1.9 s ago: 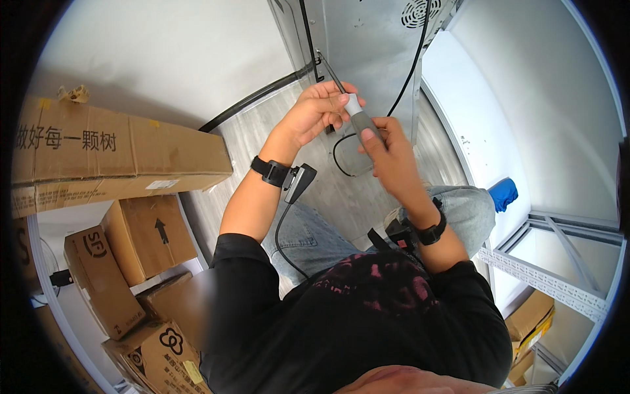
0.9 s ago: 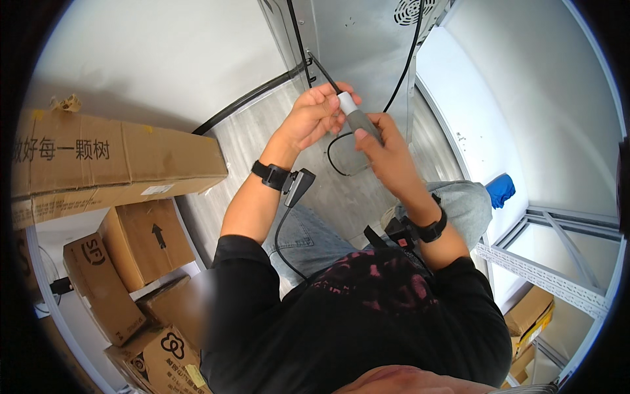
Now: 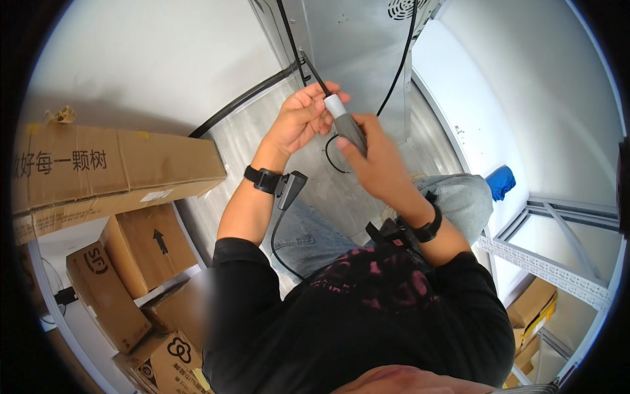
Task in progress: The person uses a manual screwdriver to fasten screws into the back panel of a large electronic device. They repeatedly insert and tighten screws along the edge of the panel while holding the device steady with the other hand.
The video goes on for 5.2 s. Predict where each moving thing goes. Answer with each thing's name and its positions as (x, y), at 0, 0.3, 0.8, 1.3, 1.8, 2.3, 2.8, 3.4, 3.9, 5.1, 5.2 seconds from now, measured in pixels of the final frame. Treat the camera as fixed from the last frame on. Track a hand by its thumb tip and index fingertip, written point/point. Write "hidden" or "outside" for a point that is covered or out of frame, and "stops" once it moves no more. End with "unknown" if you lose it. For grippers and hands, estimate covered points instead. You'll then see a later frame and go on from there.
gray and white handled screwdriver: (337, 107) (337, 107) (333, 110) (337, 107) (336, 106) (338, 104) (337, 106) (344, 110) (472, 109) (478, 138) (476, 138)
left hand: (321, 95)/(338, 86) (327, 99)/(342, 88) (325, 100)/(338, 93) (333, 99)/(345, 105) (320, 81)/(335, 87) (314, 68)/(327, 72) (319, 66)/(328, 72) (318, 65)/(331, 71) (444, 91)/(450, 95) (452, 136)/(450, 132) (452, 136)/(450, 133)
right hand: (342, 144)/(354, 120) (335, 145)/(347, 123) (338, 142)/(346, 133) (342, 140)/(354, 127) (339, 143)/(352, 130) (342, 140)/(354, 123) (345, 140)/(358, 127) (359, 134)/(358, 128) (494, 132)/(487, 118) (479, 149)/(476, 145) (478, 148)/(475, 145)

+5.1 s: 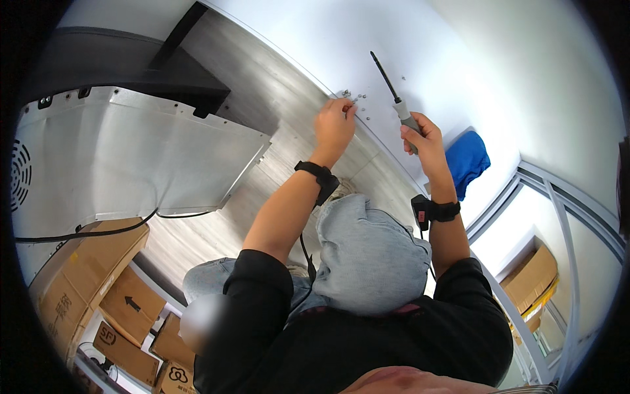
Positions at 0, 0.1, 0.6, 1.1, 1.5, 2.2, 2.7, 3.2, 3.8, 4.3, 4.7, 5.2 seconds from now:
gray and white handled screwdriver: (400, 105) (396, 105) (300, 112) (245, 108) (179, 91) (150, 111) (141, 116) (142, 112) (139, 107) (136, 113) (134, 115) (129, 124)
small metal screw: hidden (351, 106) (230, 106) (178, 118) (125, 101) (103, 71) (102, 68) (85, 83) (77, 89) (78, 89) (75, 92) (70, 97)
left hand: (355, 108)/(349, 103) (354, 108)/(349, 104) (222, 107)/(227, 102) (174, 123)/(178, 119) (120, 105)/(127, 98) (101, 79)/(111, 67) (102, 74)/(109, 67) (101, 82)/(117, 69) (105, 86)/(121, 72) (104, 89)/(119, 80) (104, 87)/(124, 77) (106, 93)/(119, 82)
right hand: (402, 128)/(400, 118) (399, 128)/(398, 117) (324, 125)/(316, 108) (273, 114)/(259, 96) (217, 105)/(208, 70) (181, 157)/(183, 120) (168, 161)/(171, 125) (164, 163)/(174, 119) (159, 149)/(181, 102) (162, 161)/(184, 104) (160, 171)/(175, 108) (146, 174)/(170, 119)

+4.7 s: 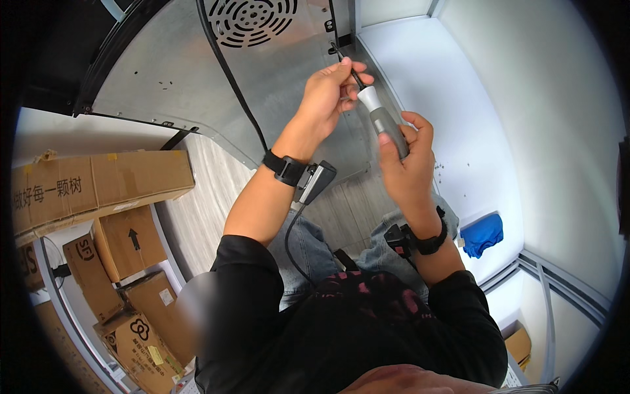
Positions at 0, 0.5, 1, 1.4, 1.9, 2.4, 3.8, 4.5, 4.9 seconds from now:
gray and white handled screwdriver: (369, 98) (362, 100) (365, 100) (362, 103) (363, 103) (363, 102) (363, 102) (405, 102) (459, 146)
left hand: (349, 62)/(363, 70) (345, 66)/(358, 69) (347, 63)/(358, 66) (344, 63)/(353, 67) (344, 60)/(354, 59) (343, 58)/(347, 51) (345, 57)/(341, 48) (375, 65)/(374, 56) (425, 154)/(426, 147)
right hand: (376, 139)/(401, 117) (379, 135)/(395, 119) (374, 136)/(384, 124) (378, 129)/(377, 126) (376, 131)/(371, 132) (391, 128)/(368, 138) (385, 134)/(378, 128) (423, 129)/(423, 128) (467, 169)/(465, 161)

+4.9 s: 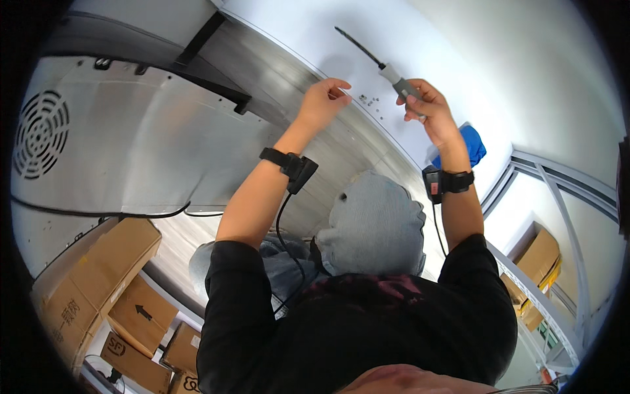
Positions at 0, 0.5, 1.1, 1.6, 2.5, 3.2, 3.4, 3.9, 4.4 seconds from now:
gray and white handled screwdriver: (386, 71) (397, 90) (396, 91) (368, 76) (202, 79) (182, 77) (176, 79) (167, 93) (165, 85)
small metal screw: hidden hidden (364, 103) (295, 48) (128, 41) (116, 35) (113, 37) (75, 68) (72, 72)
left hand: (349, 98)/(348, 89) (371, 109)/(368, 102) (363, 102)/(364, 102) (287, 51)/(294, 51) (125, 47)/(138, 38) (117, 43)/(128, 31) (119, 47)/(134, 33) (125, 48)/(148, 42) (132, 45)/(158, 41)
right hand: (407, 95)/(402, 86) (408, 111)/(405, 106) (407, 113)/(406, 107) (397, 102)/(395, 81) (252, 127)/(257, 85) (211, 134)/(226, 94) (198, 133)/(219, 97) (200, 156)/(215, 101) (195, 144)/(209, 87)

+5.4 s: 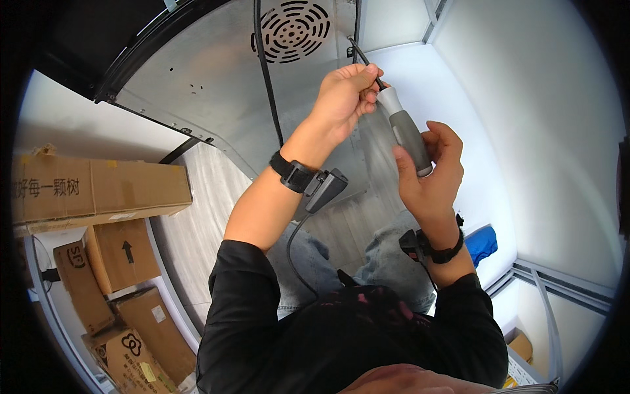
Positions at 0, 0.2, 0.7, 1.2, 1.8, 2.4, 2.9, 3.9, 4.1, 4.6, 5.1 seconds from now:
gray and white handled screwdriver: (391, 102) (387, 102) (390, 99) (383, 105) (384, 106) (382, 105) (375, 109) (386, 104) (383, 107) (384, 113) (433, 146)
left hand: (370, 68)/(382, 73) (371, 66)/(384, 71) (369, 63)/(384, 71) (367, 66)/(378, 75) (363, 67)/(377, 72) (367, 65)/(372, 76) (363, 63)/(370, 68) (365, 56)/(363, 47) (364, 56)/(362, 46) (367, 65)/(362, 52) (414, 121)/(412, 120)
right hand: (404, 139)/(428, 120) (402, 142)/(421, 124) (412, 138)/(424, 123) (411, 140)/(416, 127) (405, 138)/(397, 138) (406, 138)/(391, 141) (402, 143)/(388, 134) (422, 135)/(386, 142) (406, 139)/(383, 143) (418, 142)/(389, 149) (450, 163)/(444, 156)

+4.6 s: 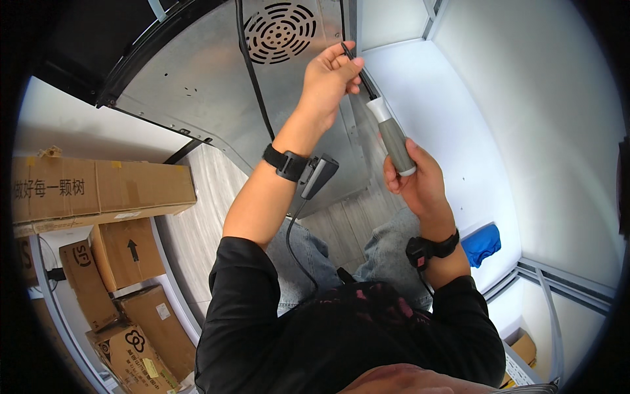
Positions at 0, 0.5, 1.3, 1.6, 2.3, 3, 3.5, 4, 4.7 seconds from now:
gray and white handled screwdriver: (379, 109) (432, 142) (457, 189) (458, 187) (426, 177) (407, 127) (380, 132) (373, 135) (371, 130)
small metal screw: hidden hidden hidden (425, 175) (397, 148) (357, 104) (345, 95) (345, 91) (341, 88)
left hand: (361, 61)/(357, 49) (412, 118)/(411, 116) (421, 177)/(422, 171) (422, 177)/(423, 173) (393, 146)/(396, 147) (352, 106)/(358, 106) (341, 95)/(347, 98) (343, 92)/(348, 93) (340, 91)/(346, 91)
right hand: (414, 138)/(386, 145) (449, 159)/(444, 152) (458, 203)/(457, 199) (458, 202)/(458, 198) (434, 191)/(437, 182) (425, 145)/(429, 132) (392, 159)/(403, 145) (380, 164)/(390, 154) (378, 156)/(388, 148)

